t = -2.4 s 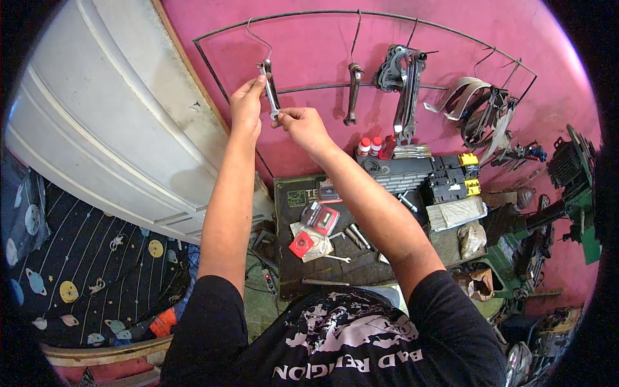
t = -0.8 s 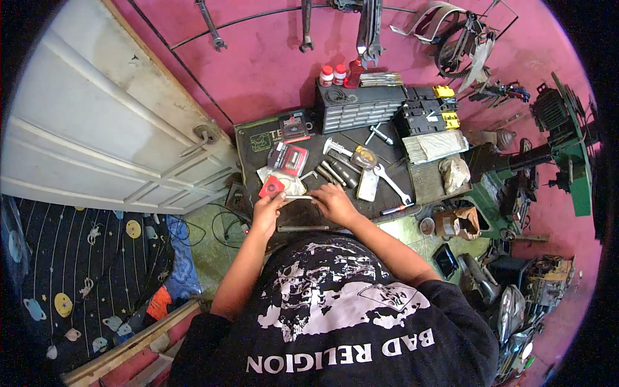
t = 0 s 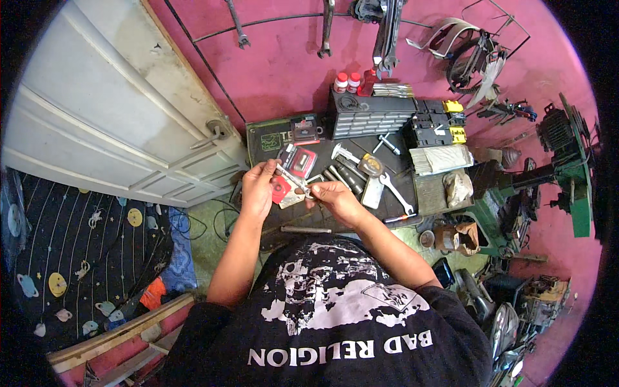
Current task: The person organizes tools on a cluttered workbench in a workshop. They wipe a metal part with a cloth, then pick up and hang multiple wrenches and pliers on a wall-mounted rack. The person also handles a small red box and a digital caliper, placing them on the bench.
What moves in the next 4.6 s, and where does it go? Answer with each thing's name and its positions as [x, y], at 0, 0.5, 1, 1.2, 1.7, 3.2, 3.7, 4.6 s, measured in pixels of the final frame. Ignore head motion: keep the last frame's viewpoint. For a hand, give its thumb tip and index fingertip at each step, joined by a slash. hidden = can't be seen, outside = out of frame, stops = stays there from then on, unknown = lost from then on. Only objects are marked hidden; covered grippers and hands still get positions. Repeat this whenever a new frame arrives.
small silver wrench: [292, 178] [242, 65] [233, 19] [236, 22] hidden [234, 21] stops
flat grey metal plate: [372, 193] [372, 193] [372, 193] [372, 193] [372, 193] [391, 185] [358, 182] [284, 189]
blue and orange screwdriver: [398, 219] [398, 219] [398, 219] [398, 219] [398, 219] [398, 219] [398, 219] [381, 195]
left hand: [271, 163]/[278, 164] [243, 60]/[249, 66] [232, 14]/[236, 18] [235, 17]/[239, 24] [295, 211]/[291, 205] [373, 209]/[361, 188] [342, 207]/[323, 193] [277, 209]/[259, 204]
right hand: [311, 189]/[298, 193] [252, 94]/[247, 95] [239, 38]/[234, 37] [246, 44]/[242, 43] [360, 212]/[360, 206] [398, 222]/[398, 211] [397, 224]/[398, 214] [377, 203]/[379, 203]

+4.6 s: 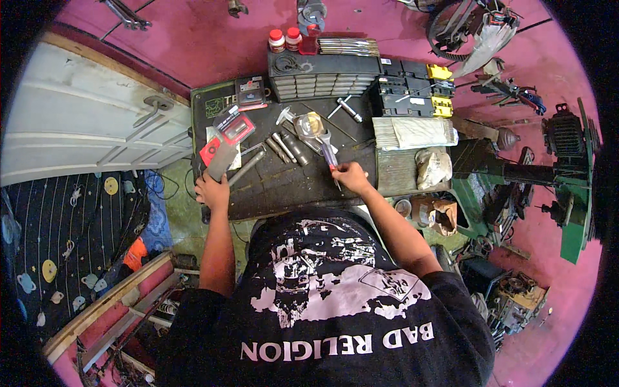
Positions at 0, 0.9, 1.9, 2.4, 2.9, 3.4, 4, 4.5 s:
blue and orange screwdriver: [333, 168] [287, 129] stops
large open-end wrench: [329, 150] [311, 149] stops
flat white plastic packet: [226, 150] [226, 150] [228, 151] [228, 152] [251, 174] [345, 173] [360, 175] [359, 175]
left hand: [224, 177]/[206, 172] [231, 160]/[225, 162] [232, 160]/[228, 161] [226, 158]/[227, 162] [245, 181]/[246, 183] [327, 180]/[320, 180] [336, 185]/[331, 172] [340, 191]/[342, 169]
right hand: [332, 174]/[336, 173] [279, 155]/[284, 142] [241, 152]/[247, 151] [236, 150]/[248, 149] [274, 179]/[279, 175] [355, 183]/[362, 173] [363, 188]/[366, 163] [351, 195]/[349, 168]

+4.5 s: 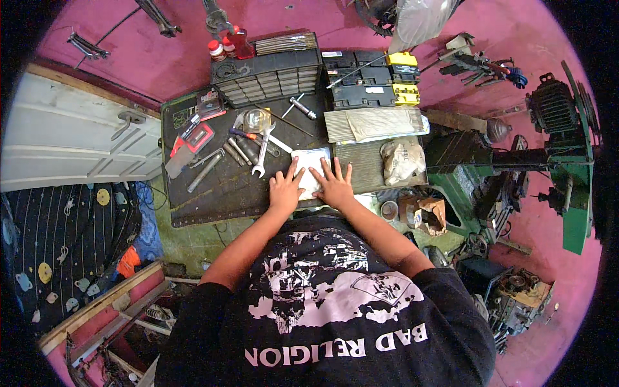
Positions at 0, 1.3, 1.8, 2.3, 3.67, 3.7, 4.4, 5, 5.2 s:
large open-end wrench: [263, 150] [263, 150] [263, 150] [254, 150] [236, 141] stops
red and black blister pack: [196, 134] [196, 134] [196, 134] [196, 134] [184, 150] [187, 154] [273, 182] stops
left hand: [302, 192]/[303, 169] [303, 196]/[302, 173] [284, 179]/[276, 161] [253, 173]/[245, 166] [195, 173]/[189, 160] [198, 177]/[192, 163] [270, 203]/[270, 188] stops

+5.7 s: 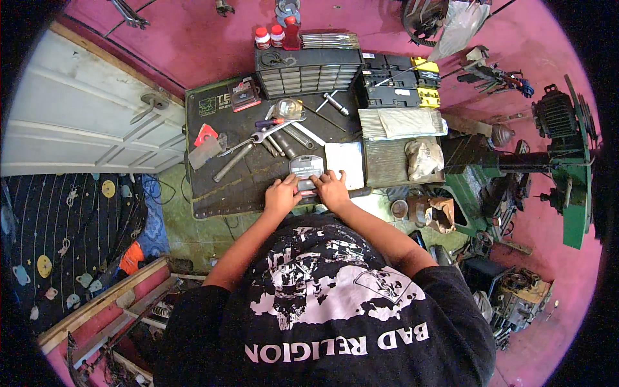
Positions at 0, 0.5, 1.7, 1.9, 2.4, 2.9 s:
red and black blister pack: [308, 175] [308, 175] [293, 169] stops
black carded parts pack: [245, 94] [245, 94] [245, 92] [243, 94] [237, 110] [268, 173]
left hand: [298, 195]/[298, 178] [299, 196]/[298, 178] [243, 111]/[240, 98] [240, 111]/[238, 104] [234, 136]/[230, 118] [269, 195]/[263, 178]
right hand: [317, 190]/[313, 177] [317, 189]/[313, 176] [251, 106]/[251, 101] [250, 105]/[250, 100] [249, 133]/[241, 116] [275, 195]/[270, 176]

